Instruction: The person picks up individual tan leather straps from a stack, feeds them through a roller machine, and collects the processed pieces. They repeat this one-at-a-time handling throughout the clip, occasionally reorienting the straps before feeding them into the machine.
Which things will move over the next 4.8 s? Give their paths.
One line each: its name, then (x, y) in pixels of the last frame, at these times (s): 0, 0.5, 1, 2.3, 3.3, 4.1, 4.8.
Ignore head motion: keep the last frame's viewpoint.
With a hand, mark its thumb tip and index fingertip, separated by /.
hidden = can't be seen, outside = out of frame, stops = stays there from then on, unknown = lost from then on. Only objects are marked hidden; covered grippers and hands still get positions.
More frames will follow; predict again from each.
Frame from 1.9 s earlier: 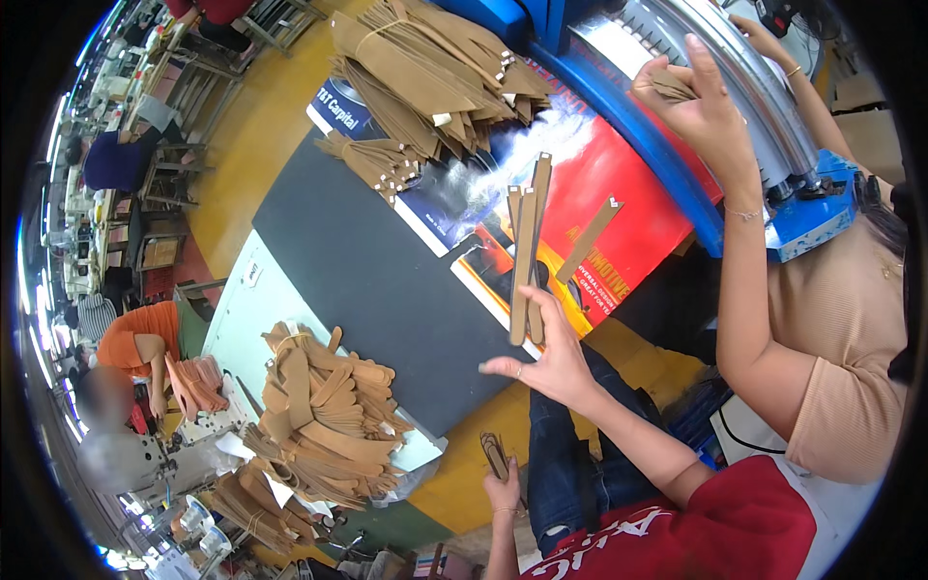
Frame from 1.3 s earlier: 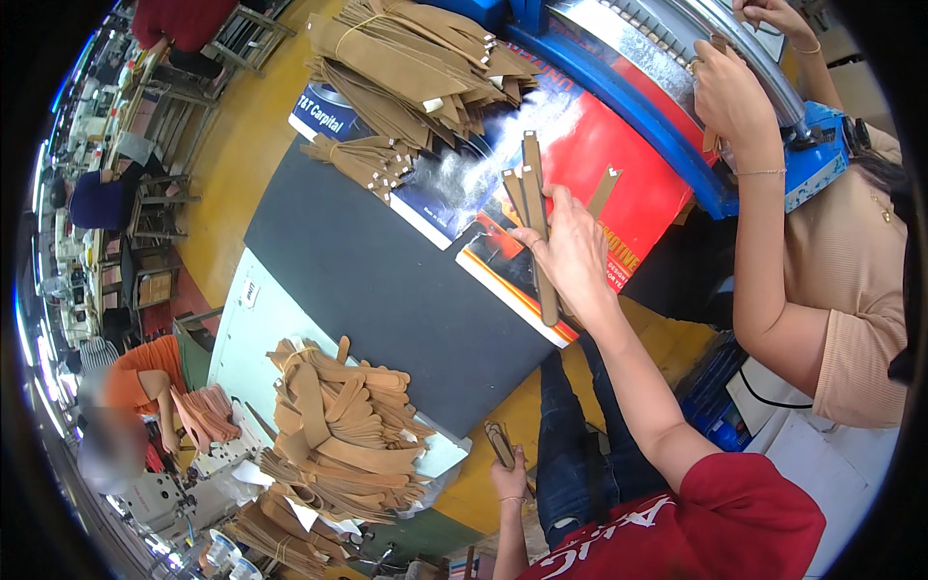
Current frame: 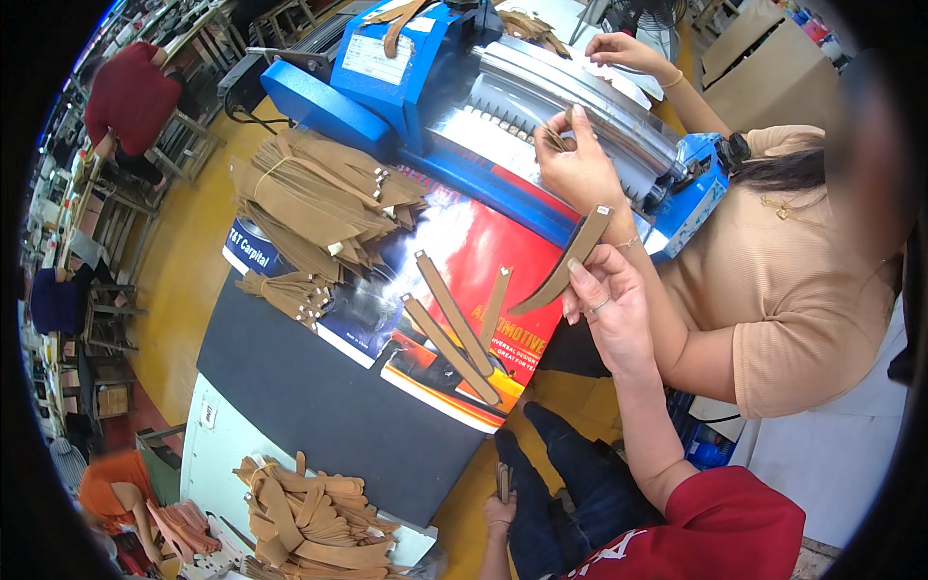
bundle of tan leather straps: (503, 483) (433, 482) (376, 282) (386, 487) (381, 482) (423, 479) (422, 527)
tan leather strap: (570, 268) (566, 294) (571, 311) (574, 271) (562, 265) (658, 162) (658, 162)
tan leather strap: (450, 349) (450, 349) (453, 350) (435, 436) (434, 433) (485, 443) (501, 490)
left hand: (517, 491)/(508, 496) (464, 475)/(465, 474) (412, 296)/(393, 302) (457, 474)/(435, 467) (440, 477)/(392, 442) (474, 475)/(440, 452) (481, 507)/(442, 485)
right hand: (576, 269)/(574, 265) (581, 281)/(578, 277) (590, 292)/(588, 291) (612, 267)/(607, 248) (601, 284)/(603, 240) (497, 480)/(494, 460) (525, 502)/(507, 488)

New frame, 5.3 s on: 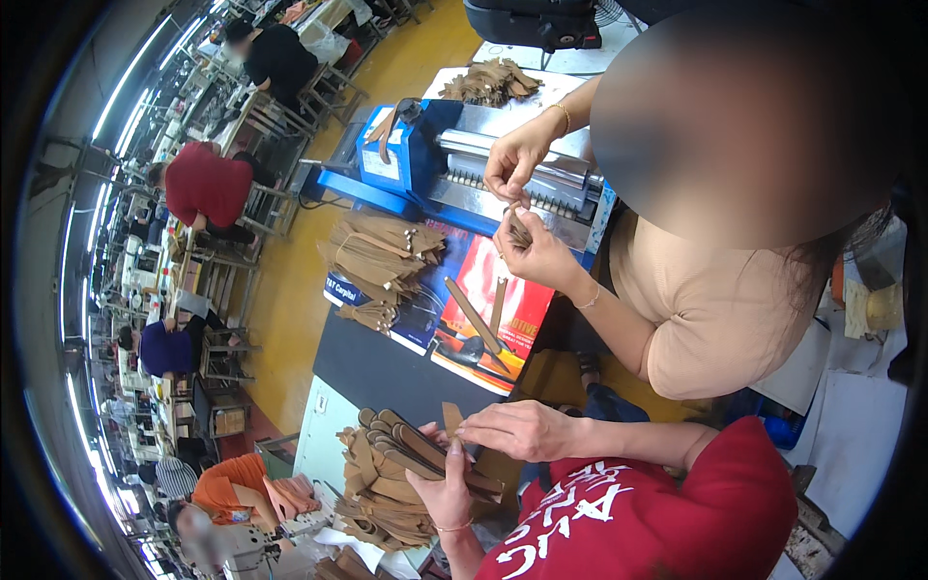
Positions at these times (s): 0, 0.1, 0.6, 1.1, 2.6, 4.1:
right hand: (489, 442)/(467, 428) (493, 442)/(470, 427) (500, 441)/(478, 427) (505, 435)/(480, 425) (495, 427)/(477, 411) (500, 433)/(478, 415)

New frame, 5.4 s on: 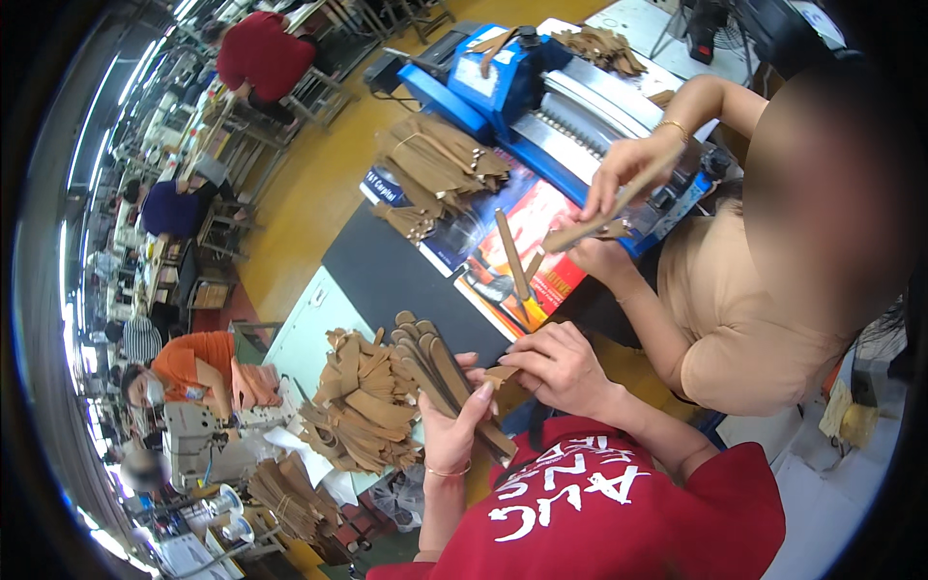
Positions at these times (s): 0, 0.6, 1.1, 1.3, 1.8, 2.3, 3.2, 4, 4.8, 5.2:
bundle of tan leather straps: (445, 383) (478, 368) (416, 400) (441, 403) (419, 401) (403, 445) outside outside (257, 579) (244, 552)
tan leather strap: (616, 203) (616, 203) (572, 302) (470, 363) (430, 361) (383, 399) outside outside outside (230, 550)
tan leather strap: (497, 378) (528, 337) (462, 380) (489, 402) (458, 363) (416, 398) outside outside (253, 575) (237, 544)
tan leather strap: (512, 255) (512, 255) (512, 255) (512, 255) (510, 253) (492, 267) outside outside (261, 561) (249, 534)
left hand: (484, 386)/(466, 359) (516, 373)/(514, 362) (457, 411)/(453, 399) (469, 421)/(465, 405) (448, 397)/(442, 391) (422, 429)/(416, 423) outside outside (250, 577)/(248, 572) (235, 546)/(234, 539)
right hand: (516, 376)/(508, 359) (572, 310)/(582, 294) (555, 333)/(551, 332) (517, 387)/(525, 381) (503, 252)/(518, 226) (476, 252)/(486, 248) outside outside (269, 565)/(273, 564) (259, 543)/(262, 541)

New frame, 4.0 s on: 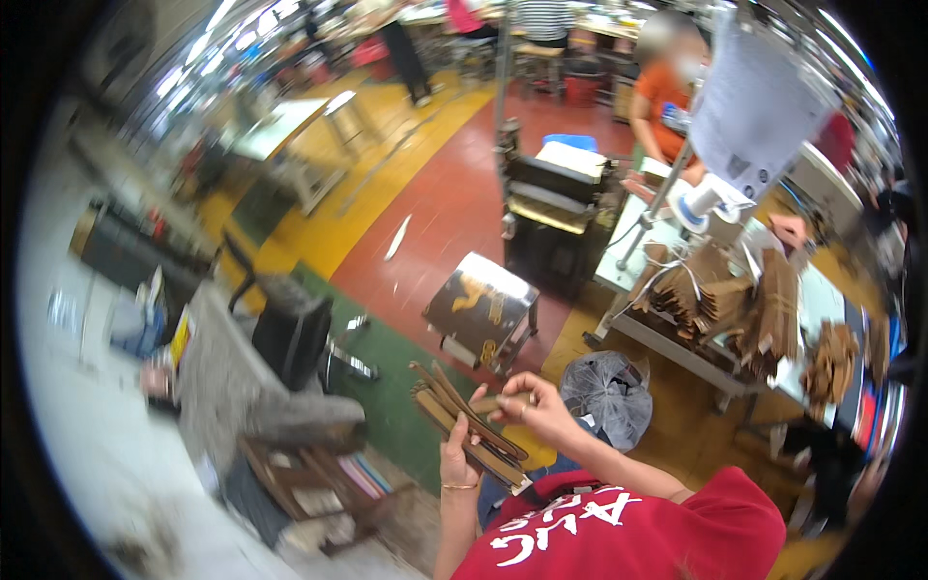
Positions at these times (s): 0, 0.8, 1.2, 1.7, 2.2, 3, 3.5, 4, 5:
bundle of tan leather straps: (461, 431) (467, 191) (515, 167) (512, 150) (478, 197) (505, 207) (493, 204) (499, 214) (497, 213)
tan leather strap: (467, 410) (469, 127) (523, 115) (518, 113) (487, 157) (515, 160) (503, 158) (509, 160) (542, 174)
tan leather strap: (481, 418) (473, 181) (525, 151) (528, 144) (494, 191) (531, 208) (561, 222) hidden hidden
tan leather strap: (500, 403) (497, 205) (541, 182) (539, 182) (552, 220) (556, 154) (556, 154) hidden hidden
left hand: (468, 418)/(477, 398) (460, 173)/(470, 168) (518, 146)/(532, 147) (524, 144)/(534, 148) (489, 193)/(494, 192) (516, 208)/(517, 213) (502, 199)/(505, 201) (512, 211)/(512, 216) (502, 204)/(514, 211)
right hand: (506, 399)/(509, 391) (533, 230)/(526, 238) (564, 209)/(557, 213) (541, 199)/(539, 203) (548, 236)/(544, 239) (543, 201)/(541, 205) (568, 238)/(574, 240) (544, 215)/(552, 228) (558, 222)/(565, 227)

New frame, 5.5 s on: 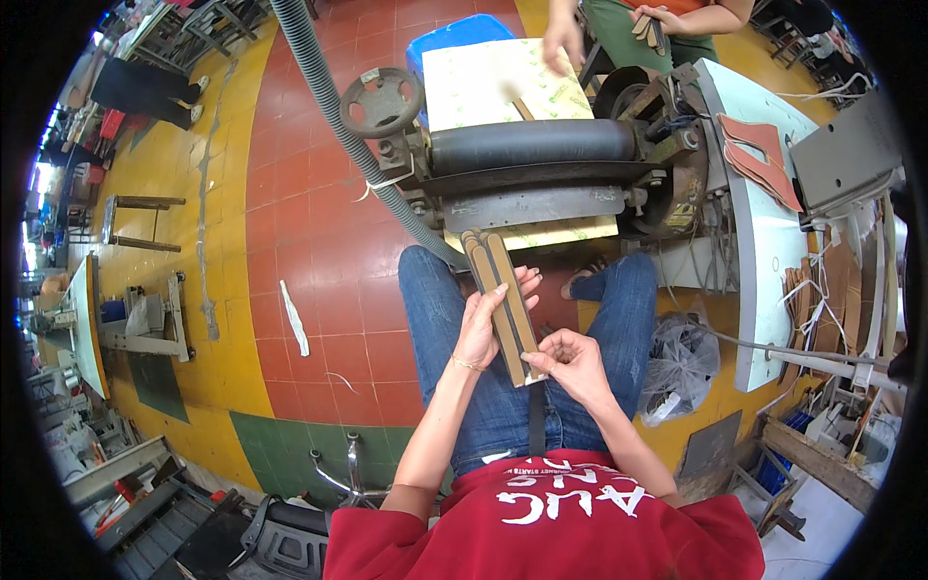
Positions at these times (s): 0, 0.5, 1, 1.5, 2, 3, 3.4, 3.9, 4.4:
bundle of tan leather straps: (499, 304) (500, 302) (487, 301) (503, 311) (480, 302) (498, 300) (480, 304) (471, 295) (487, 315)
tan leather strap: (513, 302) (517, 303) (560, 245) (532, 107) (532, 107) hidden hidden hidden hidden
tan leather strap: hidden hidden hidden hidden (567, 246) (520, 98) stops
tan leather strap: hidden hidden hidden hidden hidden (515, 299) (506, 294) (553, 296) (598, 213)
left hand: (502, 284)/(521, 268) (515, 283)/(520, 270) (492, 276)/(501, 270) (508, 293)/(518, 274) (486, 281)/(493, 265) (496, 280)/(516, 268) (482, 277)/(498, 273) (474, 276)/(489, 275) (489, 296)/(504, 292)
right hand: (533, 355)/(535, 351) (536, 334)/(544, 328) (562, 275)/(557, 278) (558, 295)/(550, 288) (569, 283)/(565, 288) (535, 350)/(538, 336) (545, 322)/(544, 312) (587, 318)/(583, 316) (609, 231)/(623, 225)

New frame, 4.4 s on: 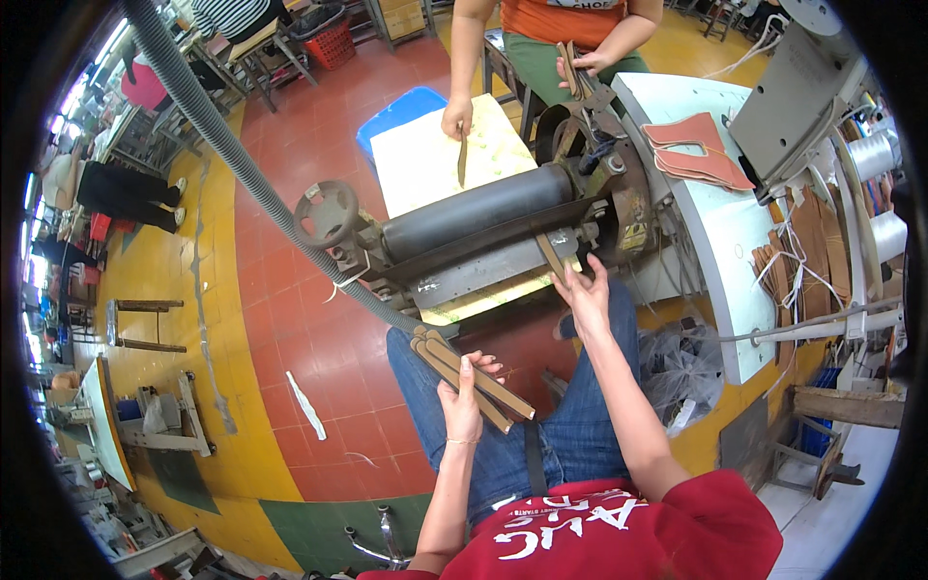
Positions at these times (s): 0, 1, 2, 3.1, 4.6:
bundle of tan leather straps: (467, 377) (454, 373) (470, 342) (470, 347) (475, 355)
tan leather strap: (552, 258) (486, 157) (486, 157) hidden hidden
tan leather strap: hidden (522, 292) (448, 174) stops
tan leather strap: hidden hidden (480, 338) (485, 336) (461, 173)
left hand: (464, 360)/(480, 353) (454, 355)/(464, 341) (475, 322)/(485, 311) (482, 328)/(488, 320) (466, 335)/(481, 322)
right hand: (570, 271)/(585, 260) (538, 320)/(534, 328) (516, 375)/(522, 373) (518, 376)/(521, 374) (533, 320)/(526, 322)

